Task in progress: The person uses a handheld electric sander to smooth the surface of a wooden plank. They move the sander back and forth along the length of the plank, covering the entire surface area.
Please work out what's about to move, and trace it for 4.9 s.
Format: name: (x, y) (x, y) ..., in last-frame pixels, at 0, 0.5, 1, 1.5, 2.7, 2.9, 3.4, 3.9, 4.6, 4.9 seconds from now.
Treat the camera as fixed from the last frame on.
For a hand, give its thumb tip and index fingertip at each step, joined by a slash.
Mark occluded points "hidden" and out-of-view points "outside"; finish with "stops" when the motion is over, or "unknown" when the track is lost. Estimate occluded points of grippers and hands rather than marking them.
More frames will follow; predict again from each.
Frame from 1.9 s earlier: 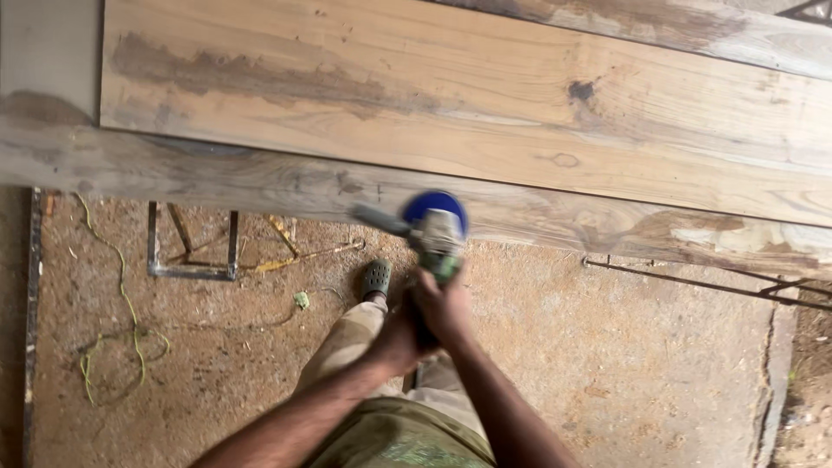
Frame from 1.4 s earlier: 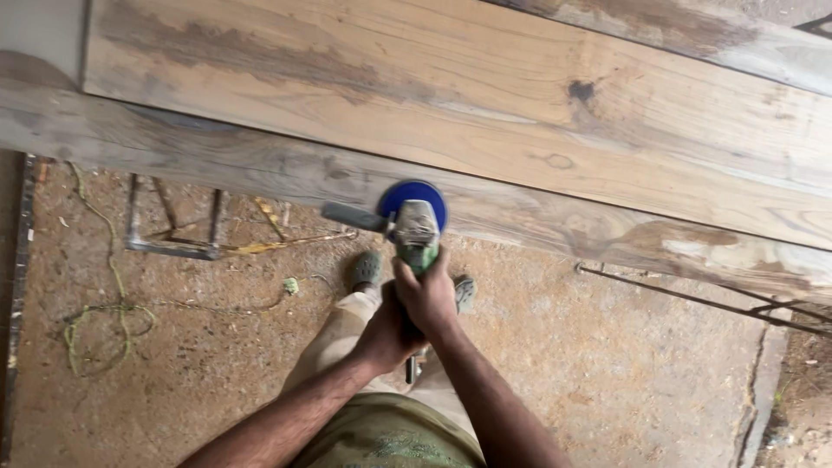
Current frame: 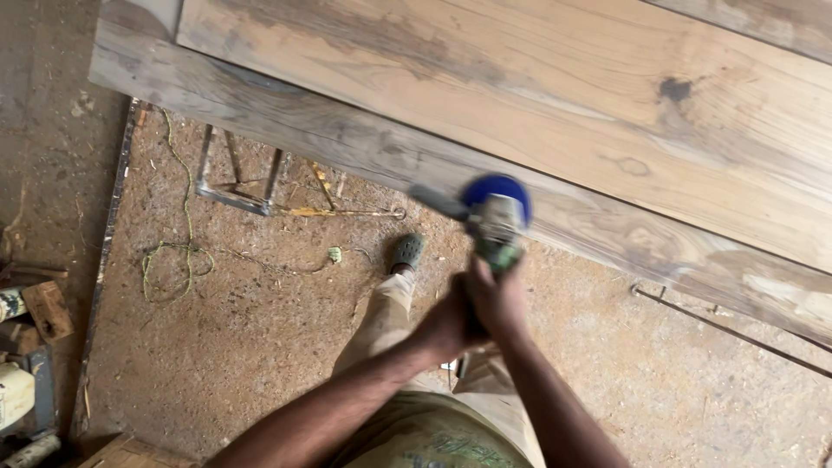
green electric sander with blue disc: (497, 231) (446, 214) (558, 259) (630, 293) (489, 227) (534, 239) (562, 245) (525, 235) (536, 247) (651, 280)
left hand: (504, 330)/(491, 282) (463, 309)/(442, 259) (546, 355)/(527, 302) (598, 391)/(584, 330) (498, 322)/(487, 270) (532, 337)/(520, 284) (561, 339)/(551, 281) (538, 338)/(516, 283) (547, 351)/(531, 294) (626, 374)/(606, 336)
right hand: (472, 263)/(518, 246) (423, 241)/(468, 224) (535, 282)/(568, 273) (603, 299)/(629, 299) (466, 250)/(514, 234) (514, 263)/(551, 251) (542, 271)/(579, 263) (509, 263)/(549, 244) (521, 278)/(557, 257) (621, 294)/(622, 294)

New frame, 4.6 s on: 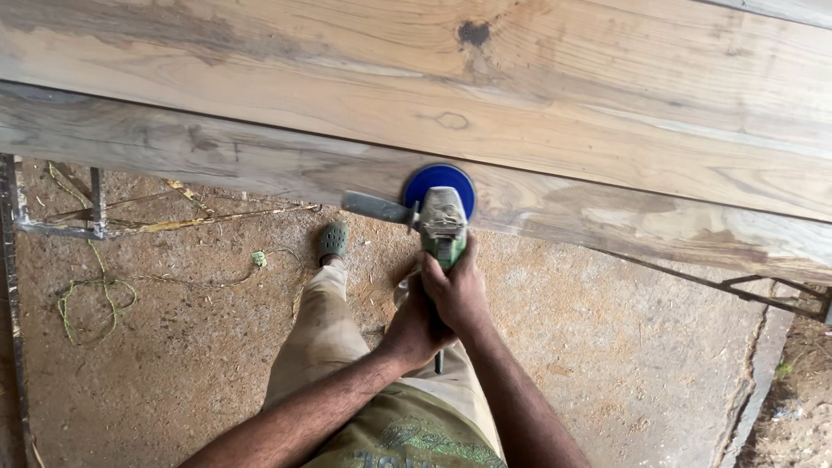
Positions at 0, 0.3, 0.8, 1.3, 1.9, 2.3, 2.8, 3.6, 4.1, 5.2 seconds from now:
green electric sander with blue disc: (442, 226) (557, 241) (518, 246) (455, 240) (477, 240) (536, 245) (589, 260) (497, 244) (563, 260) (357, 214)
left hand: (466, 326)/(445, 273) (537, 338)/(520, 302) (508, 340)/(502, 306) (469, 343)/(451, 289) (492, 339)/(466, 284) (543, 338)/(529, 304) (568, 349)/(549, 322) (509, 338)/(494, 296) (557, 355)/(532, 307) (414, 299)/(373, 260)
right hand: (428, 259)/(466, 232) (532, 258)/(539, 258) (488, 272)/(515, 259) (439, 273)/(482, 241) (462, 270)/(501, 253) (521, 274)/(541, 261) (570, 282)/(594, 266) (478, 274)/(508, 256) (545, 287)/(574, 271) (345, 247)/(390, 209)

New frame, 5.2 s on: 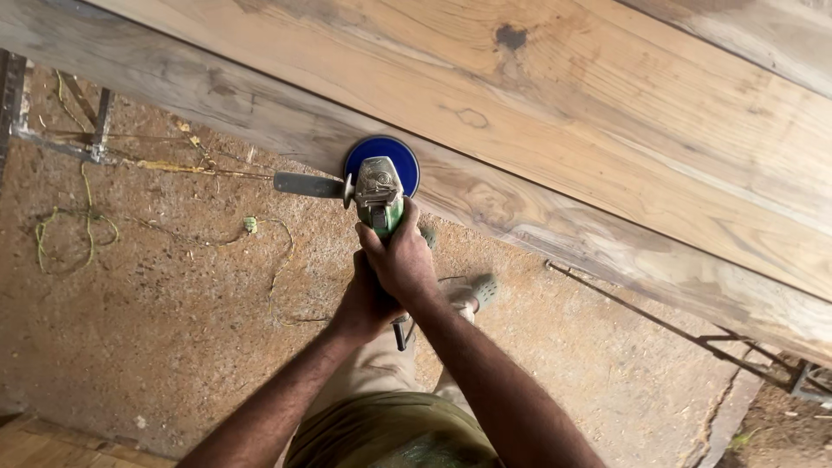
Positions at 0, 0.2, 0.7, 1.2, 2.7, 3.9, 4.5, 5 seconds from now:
green electric sander with blue disc: (378, 198) (413, 209) (510, 255) (575, 273) (547, 273) (513, 231) (603, 265) (541, 239)
left hand: (421, 291)/(384, 246) (434, 307)/(413, 261) (507, 349)/(491, 297) (560, 366)/(534, 315) (535, 365)/(516, 321) (524, 336)/(490, 279) (578, 354)/(570, 315) (555, 341)/(527, 283)
right hand: (362, 228)/(410, 199) (395, 241)/(439, 214) (490, 279)/(524, 265) (551, 295)/(583, 285) (526, 302)/(558, 291) (485, 269)/(515, 237) (583, 285)/(611, 272) (528, 268)/(563, 245)

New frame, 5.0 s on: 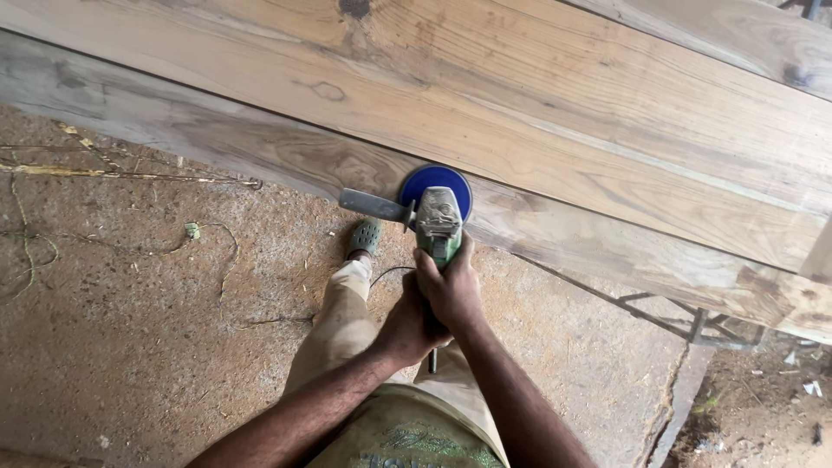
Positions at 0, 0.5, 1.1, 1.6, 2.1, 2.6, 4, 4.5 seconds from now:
green electric sander with blue disc: (438, 225) (529, 248) (506, 242) (415, 214) (530, 247) (598, 279) (596, 291) (386, 219)
left hand: (459, 325)/(431, 270) (526, 345)/(507, 297) (507, 334)/(492, 286) (443, 315)/(417, 264) (521, 344)/(518, 320) (565, 371)/(539, 321) (561, 383)/(537, 329) (418, 314)/(396, 268)
right hand: (421, 254)/(463, 230) (512, 276)/(543, 261) (488, 269)/(519, 253) (398, 247)/(441, 217) (509, 277)/(543, 260) (577, 291)/(602, 283) (567, 304)/(569, 295) (375, 254)/(421, 227)

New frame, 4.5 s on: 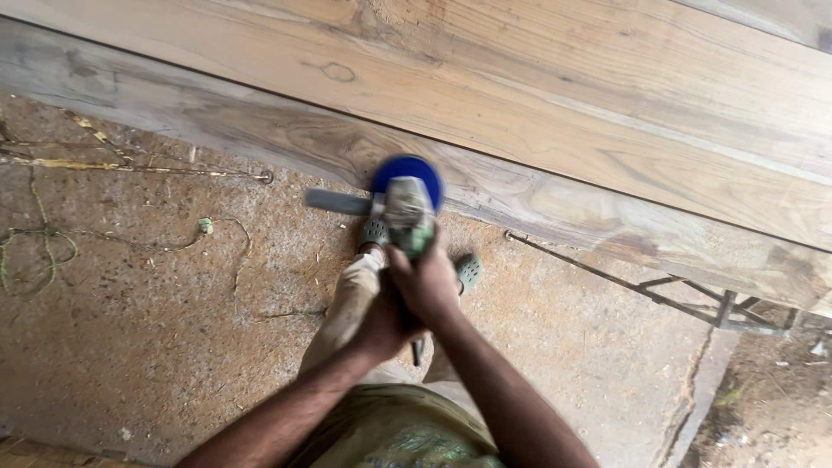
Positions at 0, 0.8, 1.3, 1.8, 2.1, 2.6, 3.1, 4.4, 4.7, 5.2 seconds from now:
green electric sander with blue disc: (408, 217) (562, 274) (541, 259) (392, 219) (476, 238) (628, 282) (557, 262) (580, 294) (554, 277) (502, 266)
left hand: (441, 314)/(418, 267) (538, 363)/(517, 330) (525, 359)/(512, 316) (421, 314)/(399, 263) (483, 341)/(458, 283) (608, 381)/(594, 327) (540, 357)/(533, 315) (557, 390)/(546, 347) (549, 368)/(538, 323) (510, 362)/(490, 312)
right hand: (397, 253)/(444, 225) (541, 303)/(569, 292) (518, 282)/(545, 264) (367, 250)/(422, 215) (456, 266)/(492, 250) (600, 298)/(606, 295) (532, 283)/(566, 281) (558, 319)/(591, 305) (530, 308)/(561, 289) (486, 298)/(526, 272)

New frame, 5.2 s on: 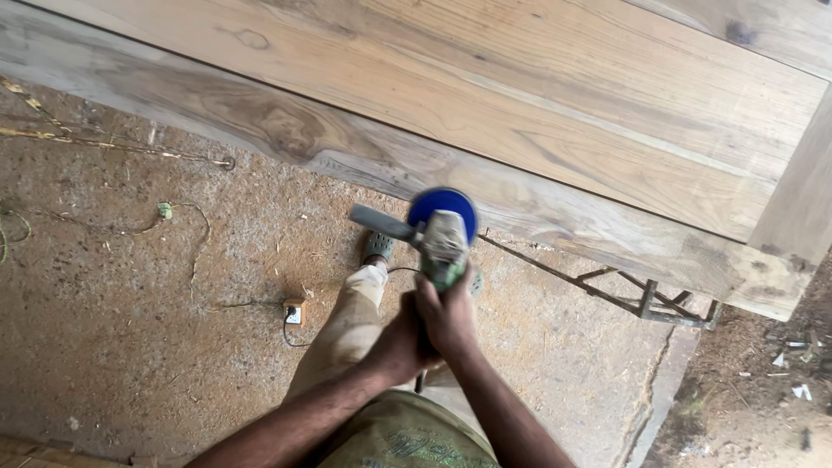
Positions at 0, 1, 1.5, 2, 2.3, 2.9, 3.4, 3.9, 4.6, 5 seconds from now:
green electric sander with blue disc: (443, 248) (340, 194) (486, 249) (608, 285) (593, 283) (442, 220) (568, 260) (663, 300) (474, 244) (559, 277)
left hand: (447, 344)/(432, 295) (381, 290)/(357, 243) (483, 342)/(476, 295) (585, 379)/(557, 330) (568, 369)/(551, 332) (469, 321)/(446, 267) (572, 361)/(544, 305) (616, 383)/(603, 336) (507, 342)/(485, 287) (553, 374)/(533, 326)
right hand: (423, 277)/(466, 254) (326, 230)/(379, 199) (464, 276)/(500, 260) (581, 308)/(612, 296) (565, 303)/(595, 295) (428, 251)/(473, 217) (547, 287)/(583, 272) (635, 313)/(653, 302) (464, 279)/(505, 247) (539, 306)/(577, 288)

